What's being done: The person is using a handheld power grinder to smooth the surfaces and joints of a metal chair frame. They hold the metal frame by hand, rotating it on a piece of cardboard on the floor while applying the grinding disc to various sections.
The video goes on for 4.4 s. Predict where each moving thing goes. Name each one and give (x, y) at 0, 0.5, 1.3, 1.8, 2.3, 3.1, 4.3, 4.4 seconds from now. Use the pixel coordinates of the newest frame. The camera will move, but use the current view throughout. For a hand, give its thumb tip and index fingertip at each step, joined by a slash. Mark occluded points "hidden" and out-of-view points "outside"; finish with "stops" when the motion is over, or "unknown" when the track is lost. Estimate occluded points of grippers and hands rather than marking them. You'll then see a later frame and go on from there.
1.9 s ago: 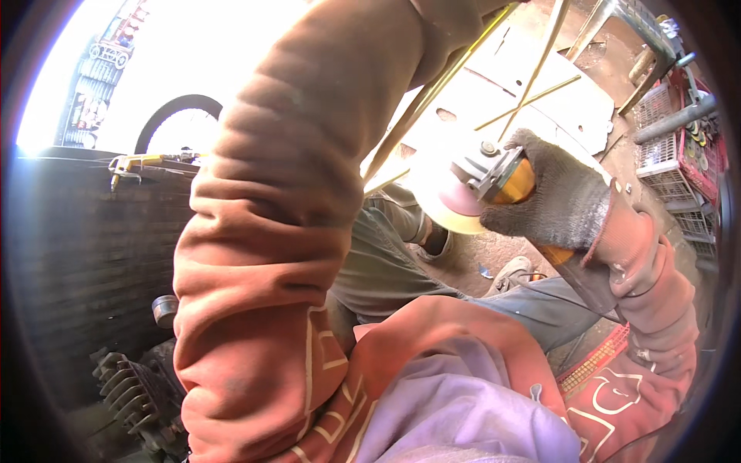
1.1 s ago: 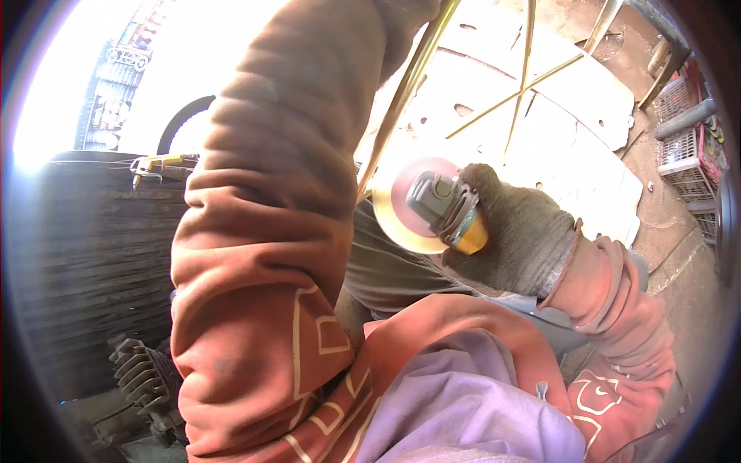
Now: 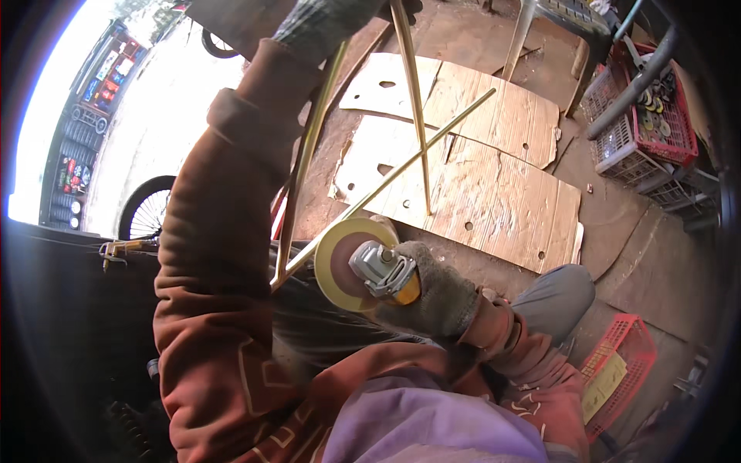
yellow angle grinder: (399, 281) (400, 279) (441, 275) (424, 303) (428, 286) (450, 244) (439, 259) (435, 261)
gold metal tube chair frame: (423, 149) (420, 153) (455, 170) (436, 190) (305, 281) (320, 261) (404, 175) (405, 176)
left hand: outside outside (577, 15)/(538, 31) (588, 62)/(560, 58) (585, 37)/(555, 38) (572, 13)/(541, 19) outside outside
right hand: (379, 313)/(392, 246) (377, 310)/(383, 248) (414, 298)/(427, 244) (399, 335)/(409, 271) (411, 323)/(421, 259) (434, 277)/(442, 226) (413, 286)/(435, 231) (413, 295)/(428, 236)

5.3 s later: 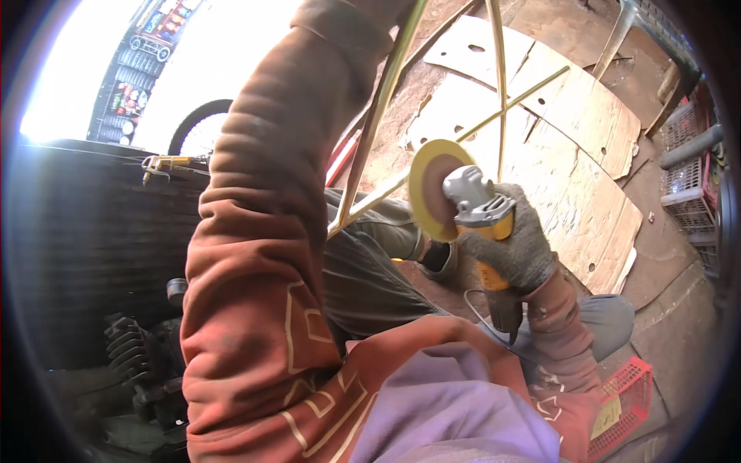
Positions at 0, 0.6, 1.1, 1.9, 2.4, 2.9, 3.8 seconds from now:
yellow angle grinder: (491, 226) (480, 213) (440, 272) (467, 257) (492, 238) (609, 241) (660, 273)
gold metal tube chair frame: (504, 110) hidden hidden (503, 109) (523, 116) (539, 113) (528, 119)
right hand: (464, 241)/(483, 194) (455, 225)/(473, 186) (420, 301)/(433, 238) (442, 282)/(460, 224) (468, 261)/(485, 205) (642, 226)/(613, 204) (689, 285)/(680, 230)

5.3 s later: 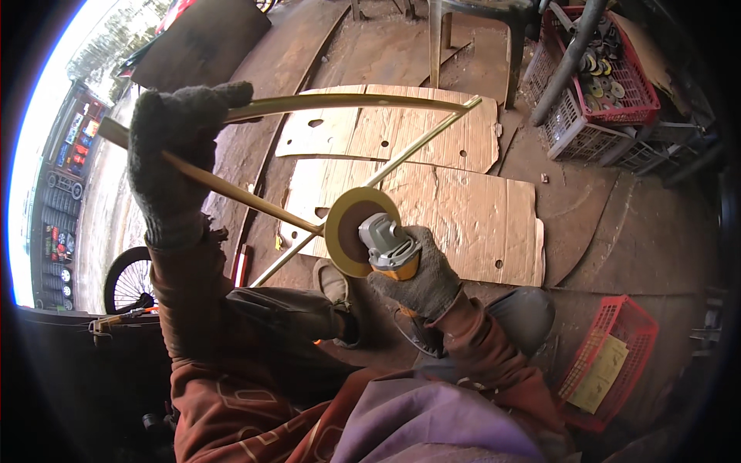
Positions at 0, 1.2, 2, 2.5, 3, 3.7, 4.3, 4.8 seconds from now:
yellow angle grinder: (398, 263) (395, 271) (417, 256) (439, 244) (487, 212) (448, 232) (415, 256) (480, 249)
gold metal tube chair frame: (320, 230) (236, 258) (249, 252) (271, 249) (291, 243) (274, 246) (279, 247) (296, 228)
left hand: (136, 111)/(185, 113) (134, 130)/(196, 97) (146, 128)/(200, 146) (149, 130)/(217, 147) (146, 136)/(203, 145) (153, 100)/(206, 107) (148, 104)/(210, 95) (155, 85)/(184, 89)
right hand: (375, 281)/(398, 235) (368, 289)/(396, 239) (390, 274)/(420, 224) (411, 258)/(443, 214) (459, 214)/(485, 184) (424, 234)/(443, 205) (389, 271)/(409, 228) (485, 225)/(482, 223)

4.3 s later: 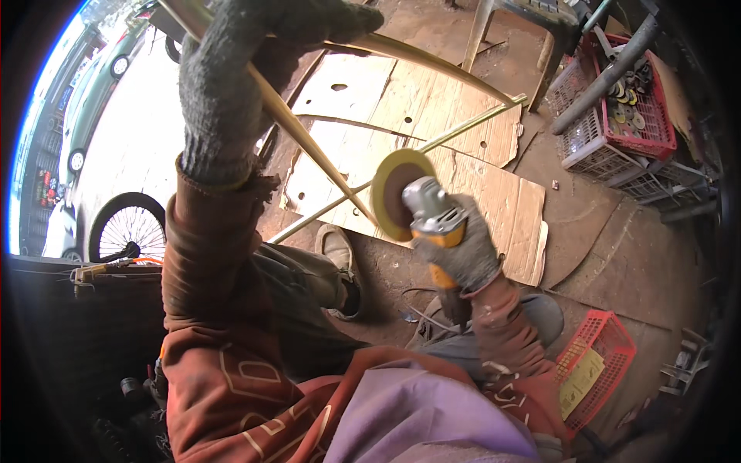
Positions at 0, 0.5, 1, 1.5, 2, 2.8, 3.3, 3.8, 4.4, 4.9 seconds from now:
yellow angle grinder: (442, 233) (497, 238) (492, 243) (458, 235) (412, 242) (389, 246) (429, 231) (567, 269) (559, 262) (550, 260)
gold metal tube chair frame: (351, 193) (338, 183) (319, 173) (330, 189) (309, 191) (298, 175) (325, 180) (323, 169) (360, 162) (377, 124)
left hand: outside/(309, 5) outside/(243, 8) (181, 17)/(210, 20) outside outside outside (218, 1)/(265, 3) (230, 8)/(248, 7) (344, 27)/(357, 53) outside
right hand: (415, 244)/(438, 205) (508, 215)/(502, 213) (503, 216)/(499, 215) (435, 239)/(453, 210) (387, 251)/(410, 214) (361, 260)/(381, 219) (409, 231)/(429, 205) (599, 261)/(585, 228) (597, 262)/(581, 225) (586, 252)/(565, 229)

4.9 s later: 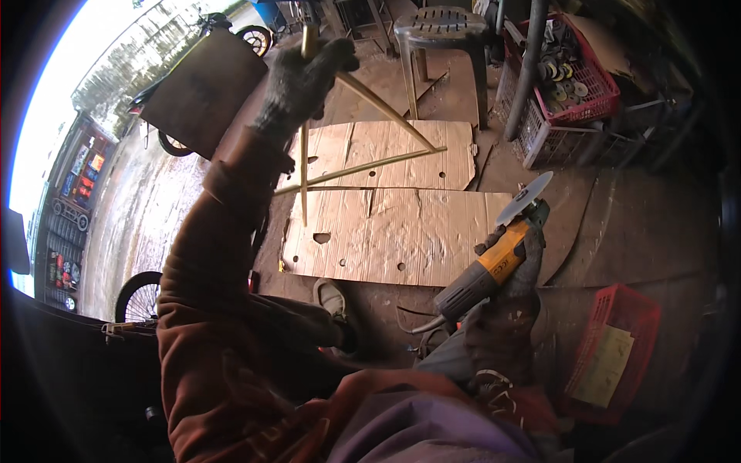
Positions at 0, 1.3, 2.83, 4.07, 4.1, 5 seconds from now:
yellow angle grinder: (505, 252) (509, 254) (400, 276) (434, 243) stops
gold metal tube chair frame: (303, 184) (377, 182) (369, 152) (323, 182) (324, 181) (343, 189)
left hand: (343, 40)/(349, 53) (389, 179)/(392, 163) (328, 206)/(337, 208) (316, 230)/(310, 240) (317, 229)/(311, 240) (331, 228)/(320, 238)
right hand: (536, 231)/(513, 220) (540, 231)/(514, 218) (385, 290)/(397, 265) (422, 250)/(426, 241) (422, 249)/(426, 241) (421, 243)/(423, 243)

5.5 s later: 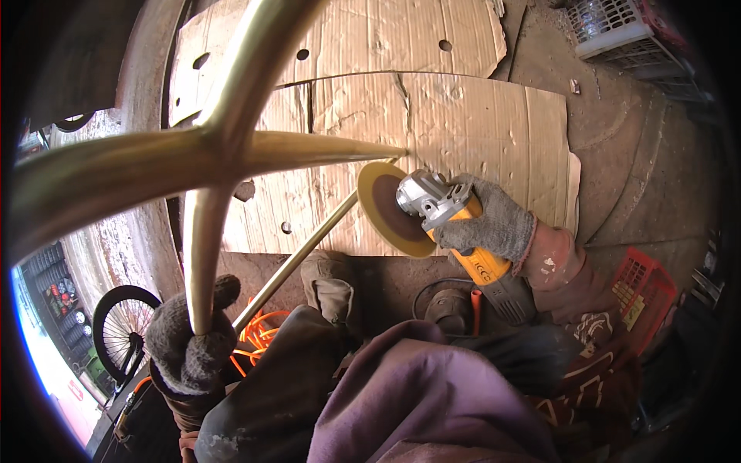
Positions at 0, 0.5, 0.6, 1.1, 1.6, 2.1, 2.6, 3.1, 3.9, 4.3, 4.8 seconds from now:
gold metal tube chair frame: (220, 156) (216, 156) (208, 151) (191, 143) (167, 125) (164, 120) (167, 119) (157, 113) (148, 101) stops
left hand: (218, 336)/(220, 288) (214, 335)/(217, 287) (209, 333)/(215, 285) (202, 333)/(214, 283) (196, 328)/(205, 271) (194, 323)/(204, 269) (192, 324)/(203, 267) (186, 316)/(201, 263) (172, 290)/(190, 244) stops
right hand: (436, 224)/(437, 214) (438, 220)/(438, 208) (435, 222)/(436, 210) (436, 225)/(438, 211) (434, 228)/(434, 204) (430, 234)/(435, 195) (433, 237)/(440, 194) (433, 241)/(435, 202) (431, 240)/(435, 194) (429, 238)/(432, 188) (425, 239)/(429, 189)

